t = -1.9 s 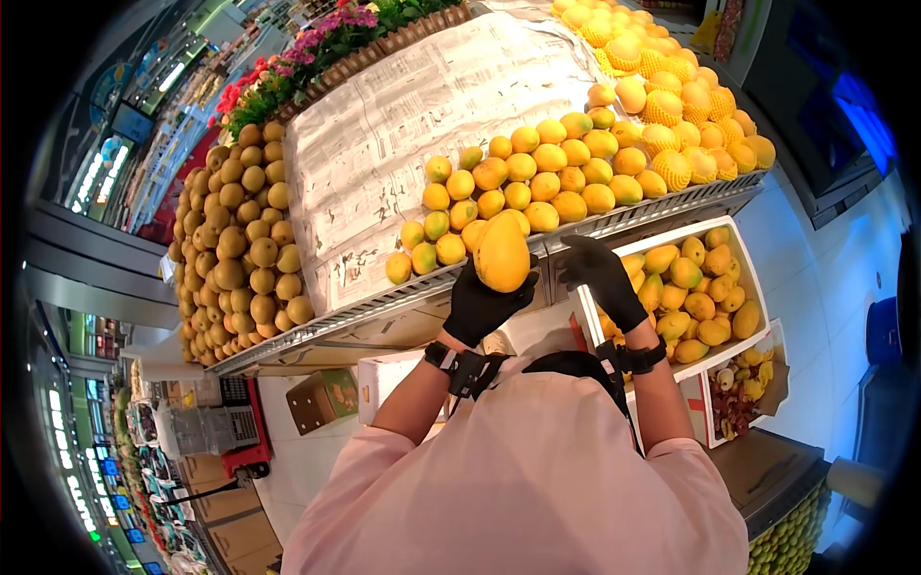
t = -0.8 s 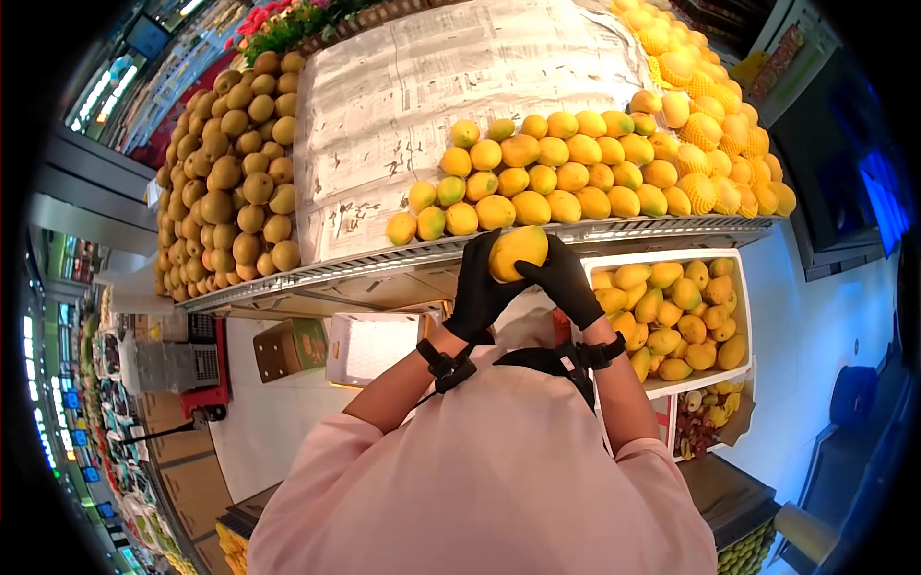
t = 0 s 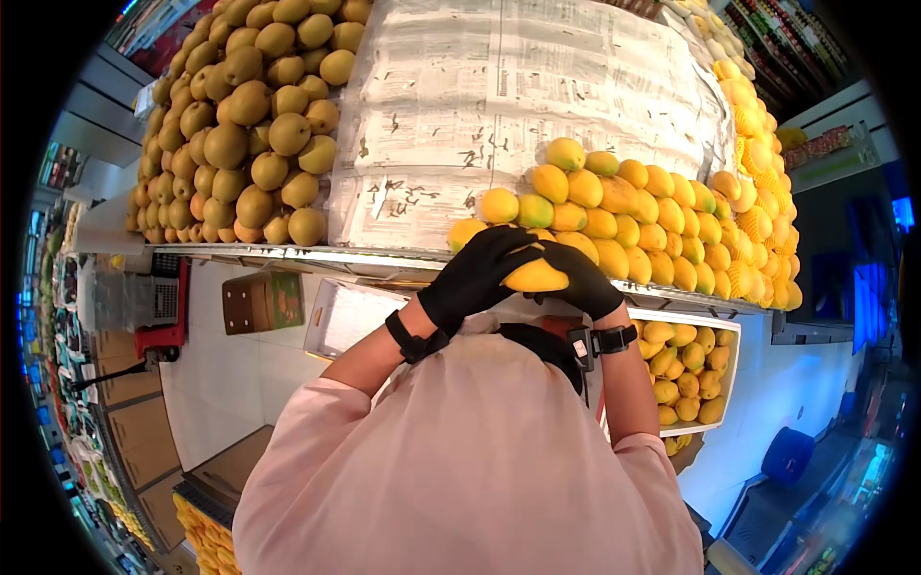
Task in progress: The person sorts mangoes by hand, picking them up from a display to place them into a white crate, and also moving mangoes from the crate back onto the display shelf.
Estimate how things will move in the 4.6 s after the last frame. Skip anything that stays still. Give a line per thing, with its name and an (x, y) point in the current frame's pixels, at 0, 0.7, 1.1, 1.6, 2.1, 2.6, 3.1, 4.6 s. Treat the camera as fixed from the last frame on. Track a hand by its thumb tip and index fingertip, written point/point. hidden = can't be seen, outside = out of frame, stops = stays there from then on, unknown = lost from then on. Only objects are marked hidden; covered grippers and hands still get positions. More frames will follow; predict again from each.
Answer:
yellow mango: (535, 273) (432, 214) (427, 226) (436, 234) stops
left hand: (517, 290)/(539, 246) (435, 236)/(425, 186) (434, 246)/(430, 206) (437, 255)/(435, 211) (431, 261)/(439, 206) (447, 194)/(447, 187) (523, 221)/(525, 222) (596, 325)/(576, 351)
right hand: (543, 270)/(532, 253) (423, 219)/(441, 203) (415, 237)/(431, 222) (466, 216)/(474, 201) (563, 248)/(567, 242) (615, 294)/(607, 299) (645, 354)/(638, 351) (659, 413)/(654, 412)

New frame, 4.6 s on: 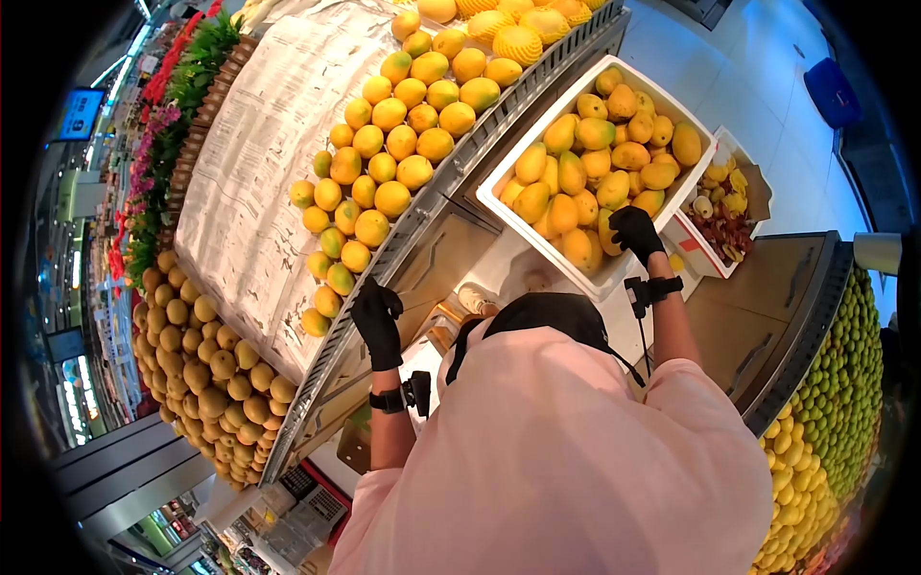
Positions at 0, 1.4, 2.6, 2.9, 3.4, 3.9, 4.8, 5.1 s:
golden yellow mango: (610, 233) (642, 200) (446, 212) (420, 219) (389, 245) (446, 281) (425, 185) (407, 140)
left hand: (367, 281)/(392, 304) (378, 290)/(402, 310) (465, 239)/(424, 208) (443, 245)/(415, 220) (423, 265)/(410, 239) (412, 273)/(449, 269) (345, 291)/(374, 290) (316, 292)/(328, 297)
right hand: (613, 219)/(613, 221) (637, 172)/(650, 175) (455, 226)/(450, 198) (468, 218)/(448, 208) (468, 227)/(456, 224) (453, 293)/(425, 257) (422, 187)/(422, 170) (402, 152)/(407, 135)

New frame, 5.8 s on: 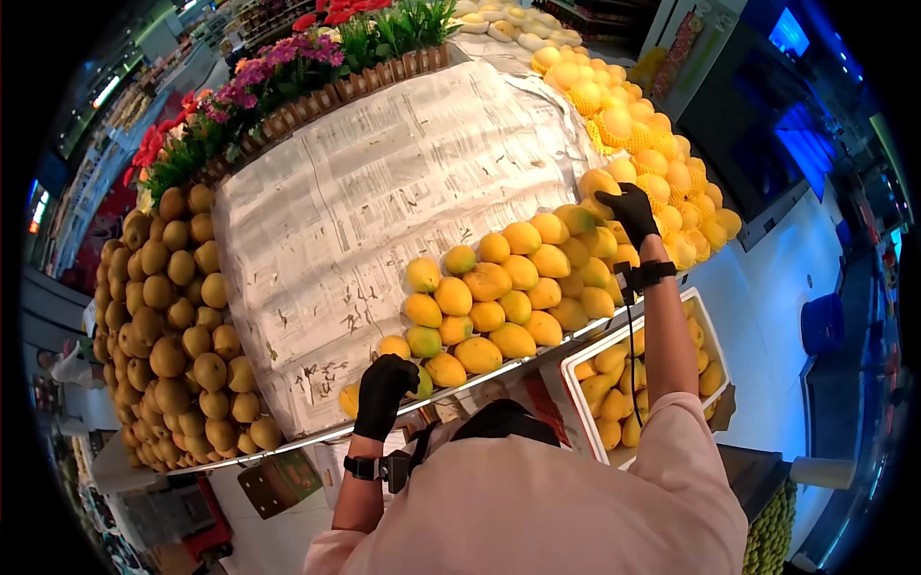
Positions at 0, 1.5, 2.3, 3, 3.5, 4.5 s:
golden yellow mango: (600, 191) (560, 194) stops
left hand: (398, 364)/(403, 369) (406, 363)/(402, 374) (436, 374)/(431, 380) (411, 425)/(409, 447) (438, 424)/(438, 445) (479, 431)/(478, 457)
right hand: (597, 195)/(604, 192) (608, 257)/(608, 274) (594, 376)/(594, 374) (583, 464)/(584, 461) (608, 458)/(609, 459) (657, 367)/(671, 362)

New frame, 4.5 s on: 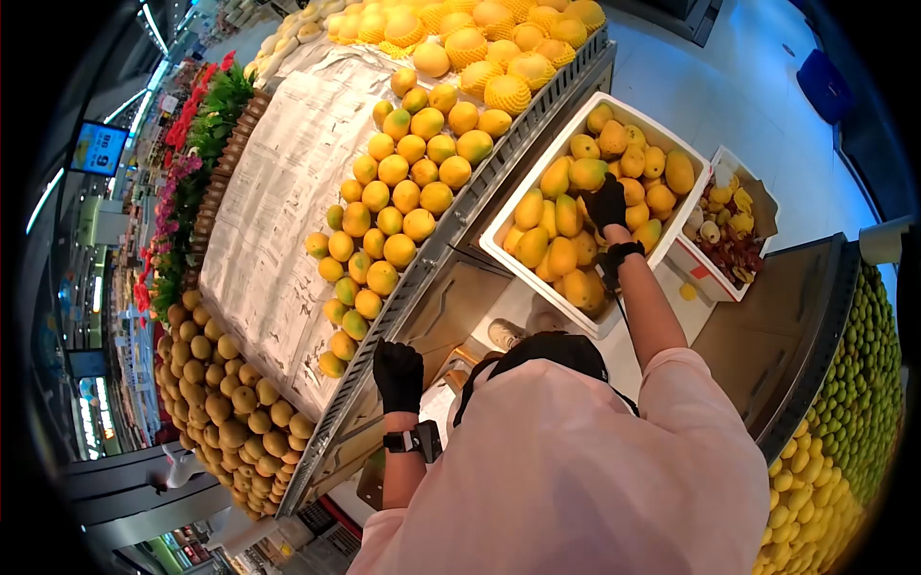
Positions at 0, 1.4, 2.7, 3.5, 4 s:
green and yellow mango: (587, 174) (601, 177) (468, 244) (434, 275) (421, 291)
left hand: (382, 339)/(388, 362) (394, 319)/(400, 338) (481, 272)/(465, 250) (451, 304)/(404, 270) (445, 318)/(389, 291)
right hand: (583, 191)/(600, 177) (588, 197)/(605, 169) (477, 278)/(479, 217) (445, 295)/(441, 265) (420, 305)/(414, 285)

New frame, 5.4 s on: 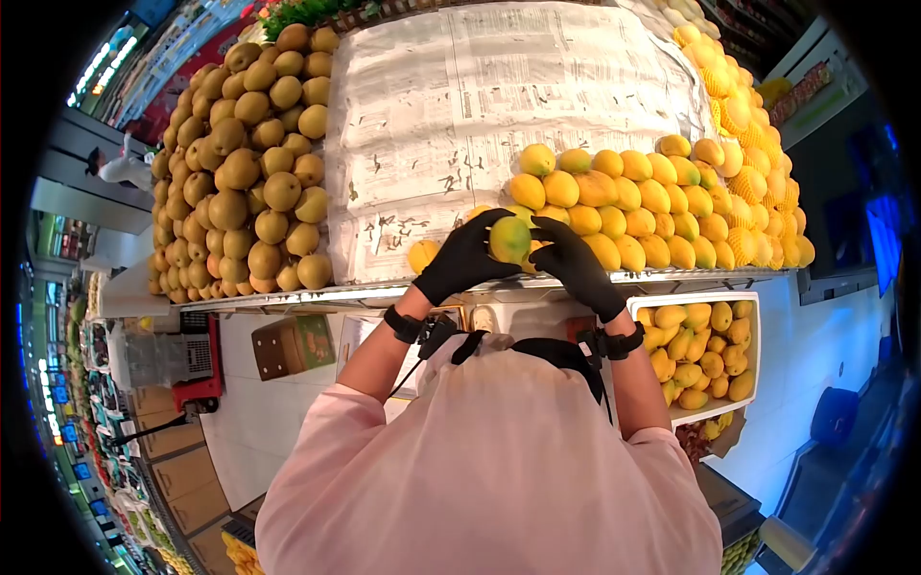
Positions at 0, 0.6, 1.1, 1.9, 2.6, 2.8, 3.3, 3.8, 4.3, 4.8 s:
green and yellow mango: (509, 240) (444, 213) (457, 225) stops
left hand: (518, 268)/(509, 217) (439, 230)/(447, 191) (448, 239)/(464, 207) (445, 214)/(452, 186) (491, 231)/(494, 222) (506, 234)/(510, 226) (586, 258)/(585, 253) (607, 284)/(609, 280) (610, 296)/(609, 295) (595, 311)/(594, 313)
right hand: (534, 258)/(536, 224) (537, 234)/(534, 224) (549, 220)/(546, 213) (579, 249)/(573, 245) (625, 303)/(617, 302) (629, 316)/(623, 317) (653, 368)/(658, 368) (668, 378)/(667, 378) (677, 334)/(683, 331) (662, 314)/(683, 310)

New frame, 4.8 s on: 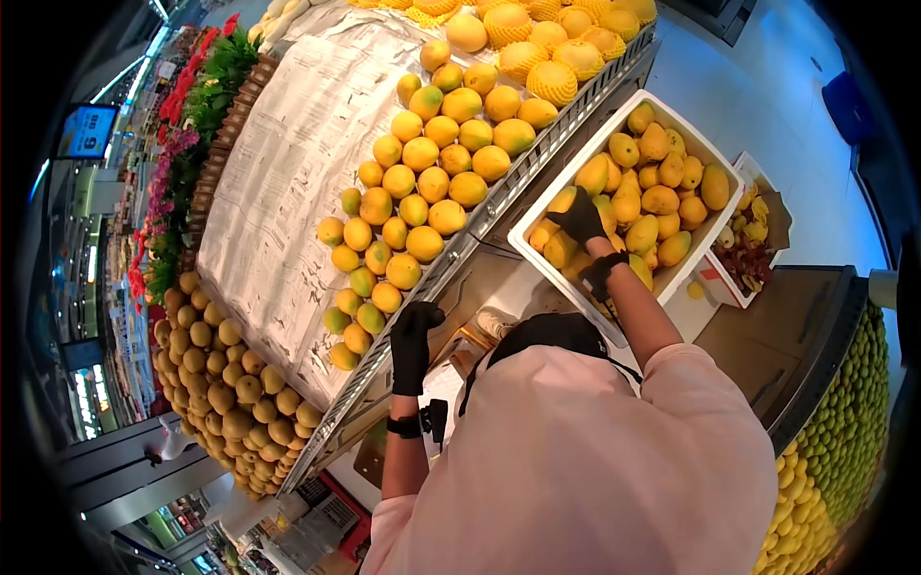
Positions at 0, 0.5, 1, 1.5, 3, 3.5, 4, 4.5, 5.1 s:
plump yellow mango: hidden hidden hidden (578, 208) (436, 269) (458, 281) (446, 296) (432, 318) (398, 301)
left hand: (423, 311)/(433, 308) (414, 316)/(422, 309) (417, 318)/(423, 311) (433, 308)/(443, 303) (467, 299)/(451, 274) (468, 306)/(426, 267) (464, 319)/(420, 286) (434, 341)/(401, 307) (360, 343)/(328, 319)
right hand: (549, 217)/(571, 189) (550, 221)/(566, 192) (545, 220)/(563, 196) (584, 218)/(580, 208) (496, 268)/(489, 259) (469, 285)/(459, 264) (446, 307)/(429, 279) (424, 331)/(410, 305) (377, 320)/(381, 294)

